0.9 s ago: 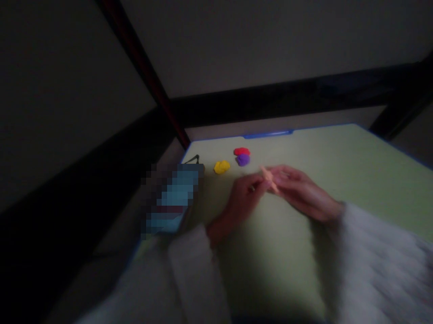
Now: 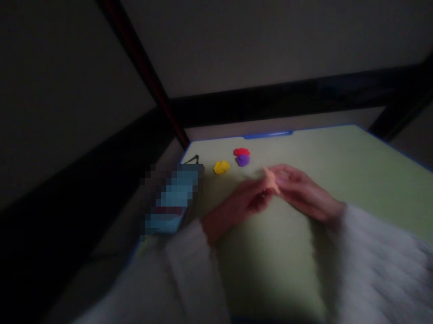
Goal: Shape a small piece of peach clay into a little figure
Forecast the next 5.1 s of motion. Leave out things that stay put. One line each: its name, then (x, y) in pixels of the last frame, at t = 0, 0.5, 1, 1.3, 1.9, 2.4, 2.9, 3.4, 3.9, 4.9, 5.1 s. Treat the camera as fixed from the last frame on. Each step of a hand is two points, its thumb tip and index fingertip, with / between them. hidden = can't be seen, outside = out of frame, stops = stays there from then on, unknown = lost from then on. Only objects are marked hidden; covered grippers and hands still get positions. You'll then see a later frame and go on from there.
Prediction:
peach clay figure: (271, 180) (273, 173) (272, 173) (269, 178) (270, 176) (273, 174) (273, 172) (273, 172) (273, 172) (271, 172) (269, 175)
left hand: (271, 178)/(269, 195) (270, 180)/(267, 190) (263, 174)/(266, 188) (270, 180)/(269, 191) (268, 176)/(272, 193) (270, 177)/(272, 192) (271, 182)/(269, 191) (270, 183)/(269, 193) (271, 182)/(270, 187) (271, 184)/(267, 184) (269, 185)/(267, 188)
right hand: (274, 182)/(273, 173) (277, 174)/(279, 171) (276, 174)/(278, 172) (274, 178)/(274, 174) (275, 179)/(274, 175) (278, 174)/(275, 173) (279, 172)/(279, 171) (279, 172)/(280, 172) (277, 172)/(278, 171) (274, 173)/(270, 168) (270, 176)/(266, 172)

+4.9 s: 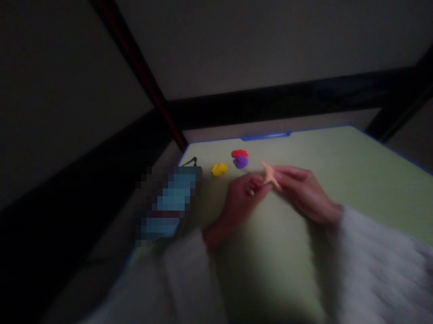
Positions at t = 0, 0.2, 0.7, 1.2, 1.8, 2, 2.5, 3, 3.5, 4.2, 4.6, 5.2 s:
peach clay figure: (269, 175) (267, 177) (267, 175) (267, 178) (269, 180) (268, 182) (269, 185) (274, 190) (275, 191) (273, 187) (272, 189) (275, 183)
left hand: (270, 187)/(266, 186) (267, 187)/(266, 190) (267, 185)/(266, 187) (264, 180)/(263, 187) (264, 181)/(263, 188) (265, 183)/(262, 189) (267, 183)/(266, 186) (273, 188)/(268, 196) (272, 190)/(267, 201) (272, 194)/(268, 197) (270, 193)/(269, 197) (270, 191)/(265, 195)
right hand: (273, 176)/(268, 171) (268, 178)/(264, 174) (269, 176)/(264, 172) (265, 183)/(264, 175) (265, 189)/(268, 181) (264, 190)/(269, 182) (272, 188)/(274, 164) (274, 183)/(270, 166) (272, 181)/(269, 169) (272, 183)/(266, 175) (271, 182)/(268, 174) (275, 180)/(270, 173)

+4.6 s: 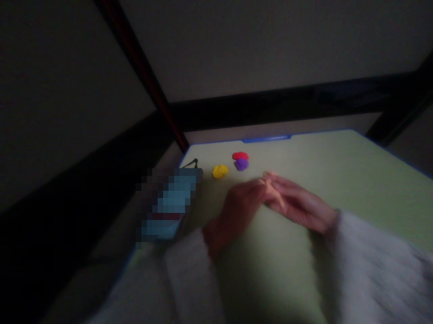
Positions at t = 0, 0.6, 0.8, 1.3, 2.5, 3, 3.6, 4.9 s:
peach clay figure: (273, 192) (276, 186) (274, 188) (272, 185) (268, 185) (267, 185) (264, 189) (269, 191)
left hand: (271, 196)/(270, 200) (271, 194)/(266, 197) (273, 192)/(266, 204) (264, 179)/(266, 193) (268, 186)/(268, 191) (268, 188)/(266, 194) (269, 190)/(268, 197) (275, 188)/(270, 194)
right hand: (273, 185)/(269, 177) (276, 183)/(271, 176) (274, 185)/(270, 177) (275, 179)/(280, 178) (274, 190)/(270, 180) (275, 188)/(273, 185) (272, 196)/(273, 193) (271, 199)/(266, 184)

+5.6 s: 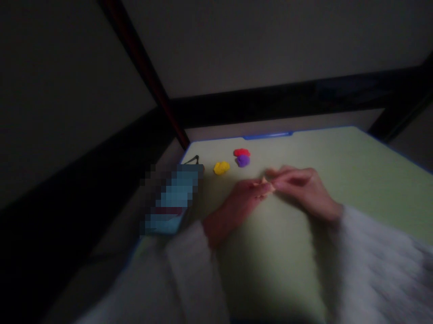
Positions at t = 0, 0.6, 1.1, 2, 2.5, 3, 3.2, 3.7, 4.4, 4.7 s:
peach clay figure: (266, 186) (270, 179) (267, 179) (270, 183) (266, 187) (266, 181) (268, 180) (269, 179) stops
left hand: (273, 186)/(266, 194) (272, 185)/(276, 184) (275, 188)/(275, 186) (265, 179)/(268, 181) (271, 185)/(270, 188) (269, 186)/(267, 182) (271, 187)/(268, 179) (266, 184)/(265, 189) (260, 173)/(261, 189) (266, 178)/(264, 194)
right hand: (273, 185)/(272, 186) (273, 184)/(272, 176) (273, 180)/(276, 182) (274, 187)/(275, 181) (272, 190)/(272, 193) (270, 182)/(267, 178) (270, 181)/(270, 181) (270, 184)/(274, 182) (274, 177)/(275, 177) (271, 180)/(272, 177)

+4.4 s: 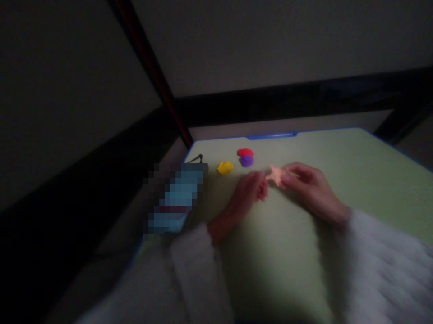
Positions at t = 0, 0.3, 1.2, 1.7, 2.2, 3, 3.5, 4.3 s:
left hand: (265, 173)/(266, 189) (271, 178)/(269, 194) (272, 178)/(280, 193) (271, 179)/(272, 196) (275, 186)/(271, 197) (273, 181)/(272, 194) (274, 178)/(272, 189) (279, 185)/(275, 194)
right hand: (280, 177)/(280, 177) (277, 180)/(278, 177) (287, 182)/(280, 182) (285, 180)/(277, 172) (279, 181)/(279, 180) (282, 175)/(281, 174) (283, 179)/(279, 176) (285, 179)/(284, 166)

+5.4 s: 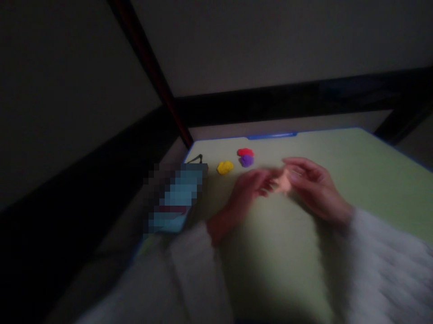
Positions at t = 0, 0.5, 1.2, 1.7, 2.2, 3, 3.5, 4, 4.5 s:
peach clay figure: (282, 181) (281, 183) (280, 185) (280, 188) (282, 186) (282, 180) (282, 183) (281, 186) (272, 178)
left hand: (266, 174)/(272, 179) (273, 182)/(273, 188) (273, 183)/(272, 190) (276, 189)/(275, 196) (278, 190)/(277, 193) (275, 179)/(278, 197) (272, 179)/(273, 193) (275, 182)/(273, 192) (276, 185)/(269, 186)
right hand: (287, 175)/(286, 162) (282, 180)/(281, 166) (281, 181)/(281, 168) (279, 183)/(278, 170) (284, 178)/(280, 166) (286, 175)/(287, 162) (286, 177)/(286, 164) (282, 180)/(280, 168) (280, 181)/(277, 173)

